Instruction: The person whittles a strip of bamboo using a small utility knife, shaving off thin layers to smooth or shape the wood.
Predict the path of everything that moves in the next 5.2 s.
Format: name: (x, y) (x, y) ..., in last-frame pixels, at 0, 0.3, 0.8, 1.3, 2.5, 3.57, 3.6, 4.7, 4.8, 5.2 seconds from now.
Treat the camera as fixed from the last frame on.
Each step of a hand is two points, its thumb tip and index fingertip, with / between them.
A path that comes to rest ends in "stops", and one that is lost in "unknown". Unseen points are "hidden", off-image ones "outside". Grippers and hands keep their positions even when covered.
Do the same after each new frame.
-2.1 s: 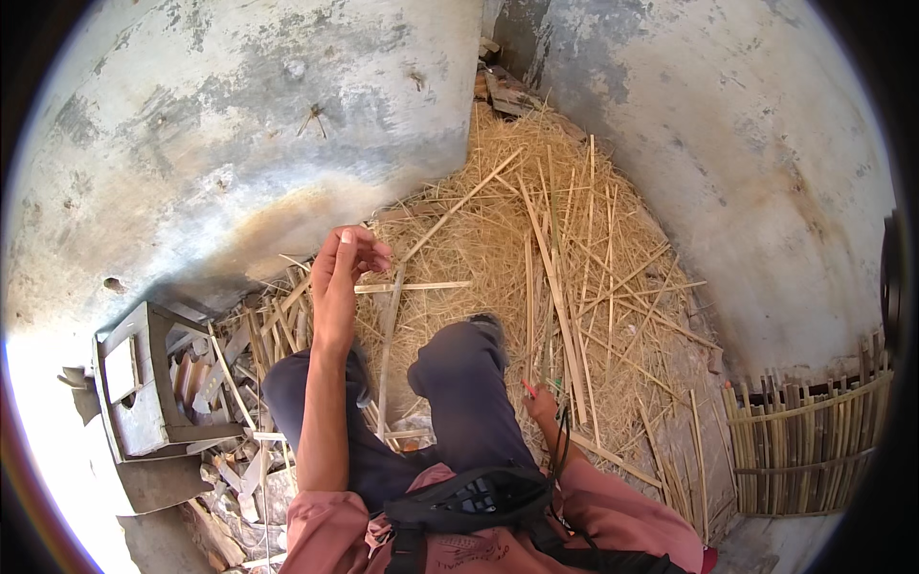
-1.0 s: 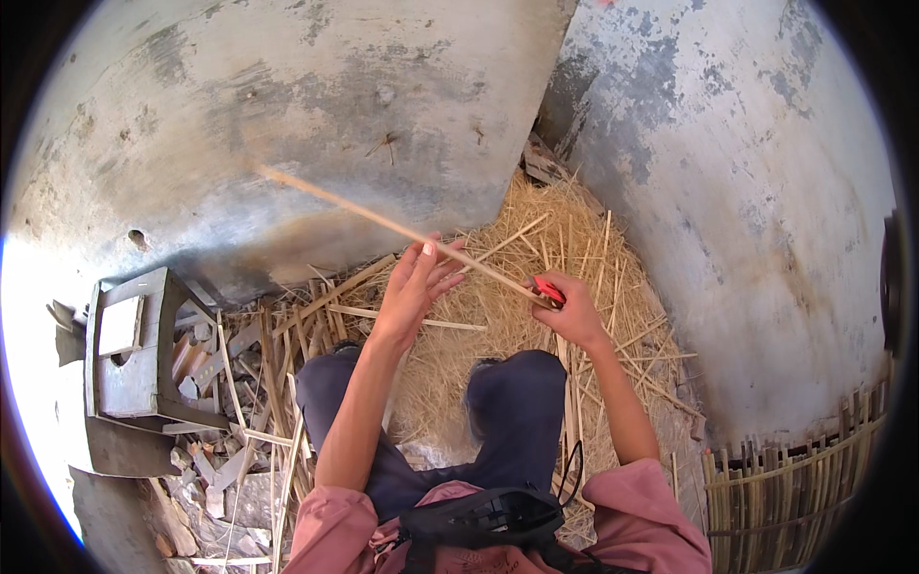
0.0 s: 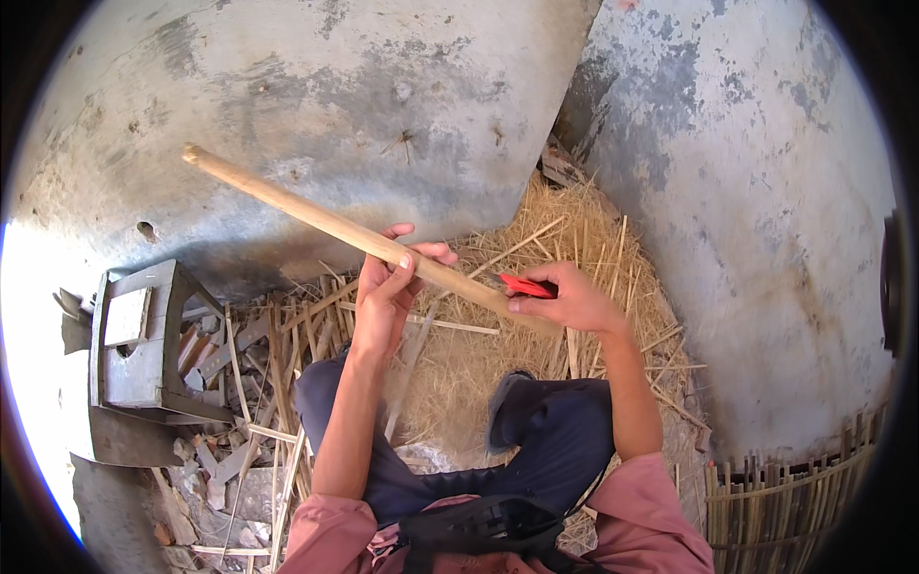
long bamboo strip: (370, 241) (354, 272) (443, 267) (491, 269) (490, 248) (480, 253) (481, 253) (448, 267) (440, 270) (415, 253)
red utility knife: (526, 286) (540, 258) (586, 267) (617, 261) (497, 285) (509, 278) (512, 276) (617, 243) (617, 241) (602, 247)
left hand: (408, 251)/(409, 225) (440, 260)/(438, 236) (460, 289)/(436, 234) (466, 301)/(448, 267) (473, 282)/(450, 256) (477, 281)/(443, 262) (477, 281)/(443, 262) (444, 282)/(426, 263) (441, 283)/(425, 262) (417, 263)/(410, 242)
right hand: (510, 310)/(512, 295) (530, 267)/(536, 251) (578, 258)/(582, 246) (600, 244)/(604, 229) (485, 295)/(501, 287) (499, 286)/(513, 284) (501, 284)/(515, 283) (612, 222)/(597, 224) (612, 221)/(594, 227) (590, 232)/(576, 243)

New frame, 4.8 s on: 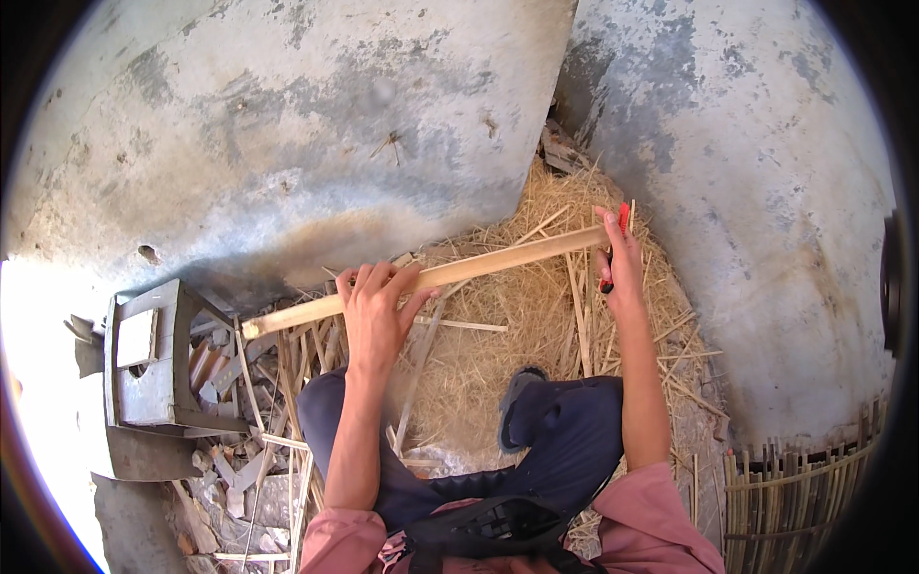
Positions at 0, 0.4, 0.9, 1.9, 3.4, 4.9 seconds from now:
long bamboo strip: (431, 277) (404, 262) (428, 275) (461, 275) (441, 287) (442, 277)
red utility knife: (619, 234) (603, 241) (625, 239) (478, 286) (471, 292) (480, 290)
left hand: (432, 291)/(414, 271) (405, 273)/(395, 253) (403, 289)/(399, 267) (447, 287)/(426, 298) (462, 306)/(421, 299) (465, 294)/(424, 286)
right hand: (611, 213)/(594, 220) (589, 225)/(576, 237) (599, 235)/(598, 216) (472, 300)/(481, 287) (469, 306)/(481, 301) (473, 299)/(487, 297)

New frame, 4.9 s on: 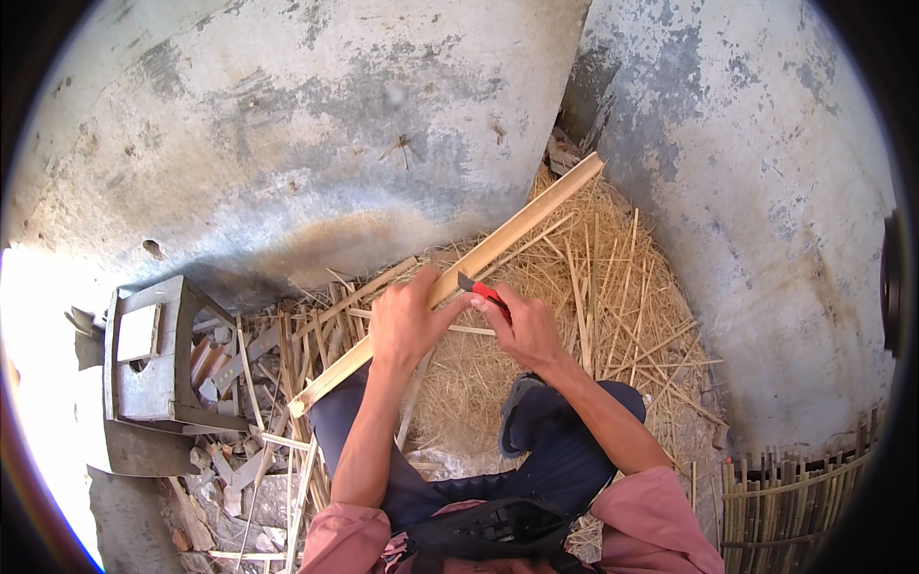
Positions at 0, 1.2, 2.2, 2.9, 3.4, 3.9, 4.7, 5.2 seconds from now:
long bamboo strip: (449, 281) (445, 286) (407, 299) (450, 286) (439, 281) (421, 313) (365, 218) (436, 206)
red utility knife: (487, 294) (567, 239) (655, 261) (612, 253) (638, 241) (606, 249) (547, 278) (510, 300)
left hand: (472, 298)/(432, 289) (467, 287)/(429, 295) (424, 301)/(390, 303) (441, 303)/(408, 305) (430, 301)/(398, 305) (437, 322)/(412, 307) (387, 278)/(360, 252) (466, 290)/(449, 253)
right hand: (480, 303)/(493, 302) (560, 242)/(565, 245) (662, 240)/(643, 252) (585, 238)/(576, 239) (619, 235)/(614, 224) (580, 247)/(593, 221) (527, 278)/(531, 275) (480, 304)/(480, 299)

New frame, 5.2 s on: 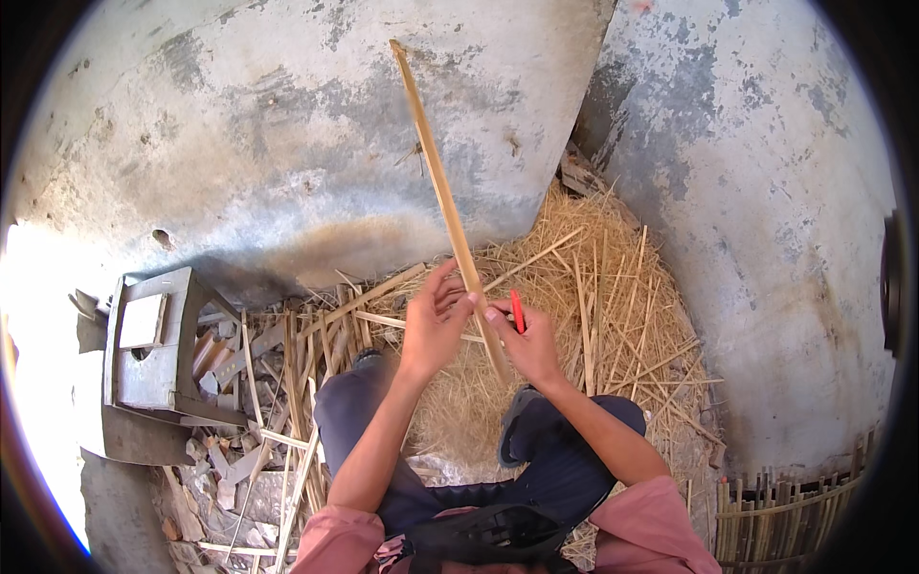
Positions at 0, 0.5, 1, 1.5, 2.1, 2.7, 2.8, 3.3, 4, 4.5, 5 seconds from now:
long bamboo strip: (449, 215) (454, 186) (545, 204) (561, 220) (483, 225) (541, 251) (548, 266) (543, 230) (515, 189) (542, 205) (537, 198)
red utility knife: (518, 311) (548, 292) (578, 277) (564, 288) (560, 289) (576, 279) (593, 275) (594, 263) (495, 309) stops
left hand: (476, 300)/(460, 263) (466, 309)/(454, 278) (475, 339)/(480, 314) (474, 347)/(476, 315) (432, 286)/(414, 234) (499, 365)/(482, 307) (496, 368)/(484, 320) (493, 318)/(489, 329) (492, 319)/(474, 308) (504, 325)/(477, 298) (507, 328)/(479, 300)
right hand: (488, 314)/(489, 309) (513, 291)/(510, 274) (541, 272)/(545, 246) (531, 284)/(535, 276) (540, 287)/(547, 273) (534, 278)/(536, 271) (558, 264)/(557, 259) (578, 263)/(575, 257) (489, 322)/(500, 302) stops

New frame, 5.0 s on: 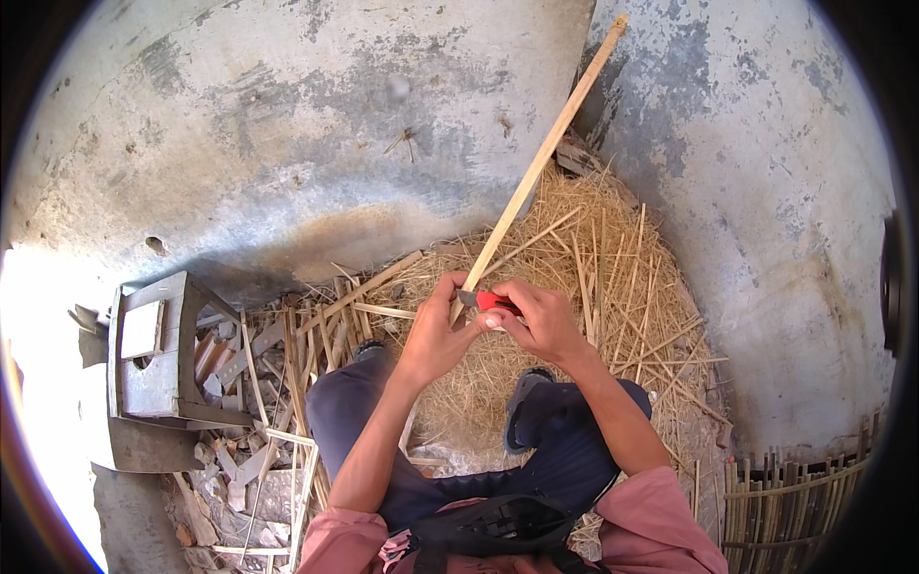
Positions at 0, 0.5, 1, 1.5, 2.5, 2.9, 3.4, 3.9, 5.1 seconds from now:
long bamboo strip: (530, 178) (526, 176) (520, 173) (517, 173) (514, 176) (514, 175) (511, 174) (509, 174) (531, 210)
red utility knife: (491, 301) (491, 302) (489, 299) (488, 296) (486, 294) (486, 292) (487, 289) (488, 285) (549, 234)
left hand: (505, 315)/(475, 287) (505, 313)/(479, 287) (498, 311)/(474, 288) (495, 308)/(473, 286) (491, 302)/(473, 290) (487, 299)/(469, 295) (485, 297)/(467, 294) (490, 298)/(464, 293) (496, 313)/(479, 312)
right hand: (489, 316)/(498, 294) (490, 316)/(498, 296) (487, 313)/(496, 294) (486, 309)/(495, 291) (483, 309)/(494, 288) (483, 306)/(495, 287) (484, 304)/(497, 285) (485, 300)/(500, 278) (547, 239)/(556, 231)

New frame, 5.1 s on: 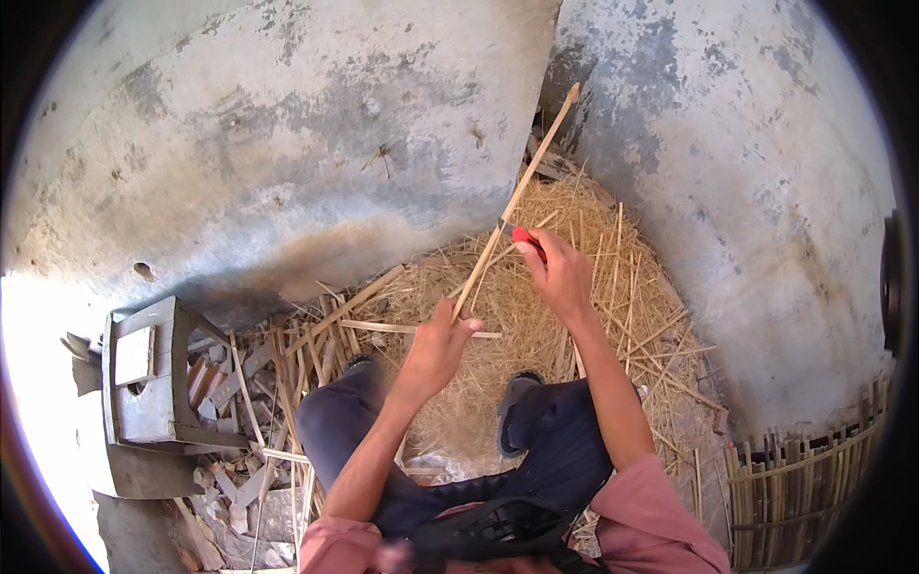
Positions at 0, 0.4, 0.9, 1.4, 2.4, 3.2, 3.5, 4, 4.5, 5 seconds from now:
long bamboo strip: (505, 217) (519, 243) (536, 291) (530, 291) (487, 222) (486, 240) (492, 245) (496, 244) (472, 230) (483, 223)
red utility knife: (524, 238) (561, 230) (636, 227) (629, 232) (613, 251) (622, 246) (611, 248) (629, 244) (512, 313) (476, 321)
left hand: (477, 318)/(461, 319) (464, 341)/(453, 341) (449, 388)/(439, 387) (441, 377)/(435, 375) (423, 330)/(416, 324) (410, 333)/(410, 336) (411, 335)/(421, 350) (422, 337)/(427, 350) (451, 342)/(437, 328) (471, 356)/(452, 327)
right hand: (522, 243)/(531, 235) (558, 232)/(565, 225) (628, 225)/(632, 223) (627, 230)/(624, 233) (589, 246)/(590, 237) (611, 242)/(606, 232) (597, 244)/(589, 232) (613, 237)/(629, 218) (497, 322)/(500, 297) (471, 333)/(480, 310)

